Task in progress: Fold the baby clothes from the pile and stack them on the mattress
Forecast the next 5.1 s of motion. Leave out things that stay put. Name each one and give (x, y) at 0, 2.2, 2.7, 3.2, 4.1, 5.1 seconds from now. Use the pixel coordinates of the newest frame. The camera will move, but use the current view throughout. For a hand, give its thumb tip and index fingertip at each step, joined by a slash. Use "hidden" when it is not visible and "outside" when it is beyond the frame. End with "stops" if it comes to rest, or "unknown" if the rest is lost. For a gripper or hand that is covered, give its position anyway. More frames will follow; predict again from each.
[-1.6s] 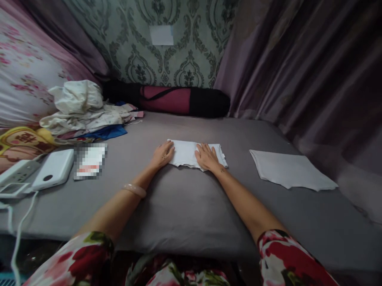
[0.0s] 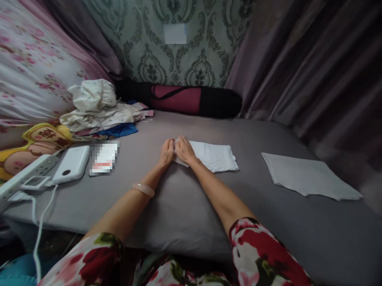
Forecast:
folded plain white baby garment: (205, 156) (205, 157) (244, 155) (322, 174) (303, 177) (293, 174)
left hand: (171, 141)/(176, 140) (184, 144)/(180, 143) (233, 133)/(227, 132) (290, 155)/(285, 157) (280, 169)/(276, 168) unknown
right hand: (179, 144)/(180, 138) (229, 164)/(228, 159) (269, 161)/(267, 157) unknown

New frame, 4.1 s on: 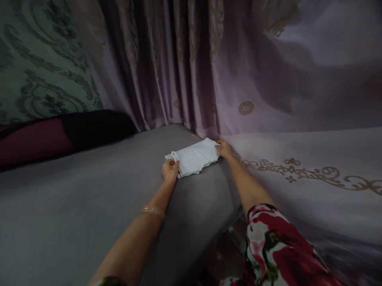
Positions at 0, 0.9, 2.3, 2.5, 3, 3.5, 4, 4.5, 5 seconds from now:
folded plain white baby garment: (195, 156) (193, 156) (176, 158) stops
right hand: (216, 146)/(216, 144) (216, 144)/(215, 142) (188, 153)/(190, 148) (184, 154)/(185, 148) (174, 159)/(175, 153) (150, 168)/(155, 161) (63, 237)/(70, 216) (61, 239)/(68, 218) (57, 239)/(66, 218)

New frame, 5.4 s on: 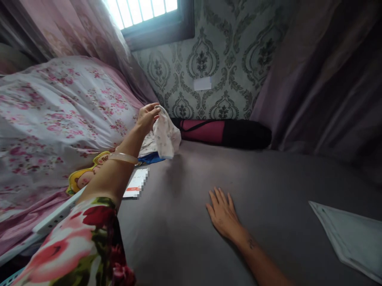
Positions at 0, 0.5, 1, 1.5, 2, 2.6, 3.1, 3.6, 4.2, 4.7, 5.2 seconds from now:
white printed baby shirt with blue trim: (166, 133) (212, 154) (229, 170) (220, 176) (233, 194) (238, 216) (233, 216) (233, 215) (233, 215) (232, 211) (223, 190)
left hand: (160, 109)/(160, 105) (211, 135)/(208, 119) (225, 154)/(229, 139) (222, 157)/(223, 142) (196, 170)/(206, 152) (212, 188)/(212, 177) (209, 195)/(211, 188) (206, 189)/(208, 186) (206, 186)/(206, 186) (204, 173)/(202, 174) (205, 147)/(201, 148)
right hand: (208, 205)/(210, 192) (227, 186)/(231, 179) (239, 181)/(242, 171) (229, 188)/(231, 181) (266, 182)/(257, 177) (265, 210)/(265, 211) (246, 197)/(242, 198) (249, 194)/(247, 196) (248, 193)/(247, 196) (251, 187)/(251, 188) (259, 163)/(258, 162)

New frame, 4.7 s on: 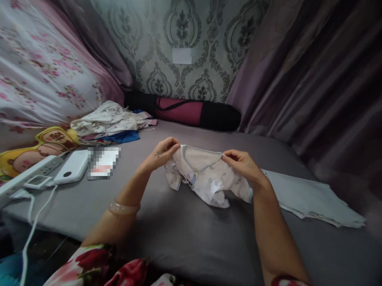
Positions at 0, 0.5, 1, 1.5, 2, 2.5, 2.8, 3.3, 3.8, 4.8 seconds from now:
white printed baby shirt with blue trim: (204, 175) (198, 157) (204, 133) (203, 150) (207, 145) (202, 142) (205, 146) (188, 211) (192, 190) (195, 166)
left hand: (182, 145)/(179, 148) (183, 117)/(179, 119) (189, 108)/(188, 114) (190, 117)/(188, 120) (190, 113)/(187, 117) (190, 112)/(187, 115) (180, 115)/(180, 113) (172, 151)/(164, 159) (183, 154)/(180, 156) (191, 140)/(188, 142)
right hand: (221, 156)/(221, 158) (229, 132)/(228, 133) (231, 125)/(229, 127) (235, 129)/(232, 130) (233, 124)/(231, 127) (228, 118)/(228, 122) (241, 124)/(237, 125) (222, 156)/(223, 162) (212, 162)/(215, 163) (209, 143)/(209, 144)

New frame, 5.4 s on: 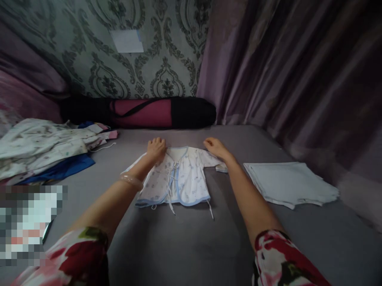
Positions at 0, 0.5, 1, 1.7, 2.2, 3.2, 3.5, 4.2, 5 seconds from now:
left hand: (167, 147)/(165, 144) (200, 157)/(198, 152) (202, 161)/(200, 152) (202, 162)/(201, 153) (203, 161)/(201, 153) (199, 158)/(196, 149) (141, 160)/(137, 156) (117, 163)/(125, 160) (118, 160)/(118, 161)
right hand: (203, 142)/(203, 144) (217, 163)/(219, 161) (235, 161)/(230, 165) (227, 151)/(228, 151) (233, 160)/(228, 156) (221, 159)/(224, 153) (220, 159)/(224, 152) (170, 148)/(172, 142) (164, 148)/(167, 146)

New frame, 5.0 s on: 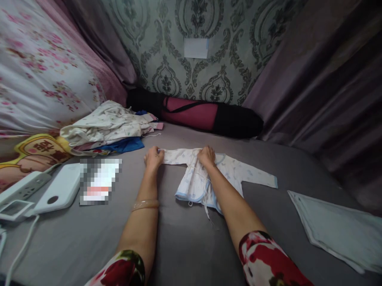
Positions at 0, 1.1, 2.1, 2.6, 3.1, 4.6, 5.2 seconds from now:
white printed baby shirt with blue trim: (209, 178) (212, 178) (216, 182) (212, 180) (218, 182) (219, 187) (216, 183)
left hand: (162, 150)/(161, 151) (158, 151)/(163, 148) (191, 177)/(191, 176) (196, 189)/(197, 186) (209, 180)/(205, 182) (192, 198)/(189, 184) (187, 197)/(186, 188)
right hand: (202, 151)/(204, 149) (181, 158)/(186, 150) (226, 188)/(224, 192) (219, 199)/(216, 191) (223, 186)/(228, 189) (244, 182)/(242, 185) (244, 218)/(241, 203)

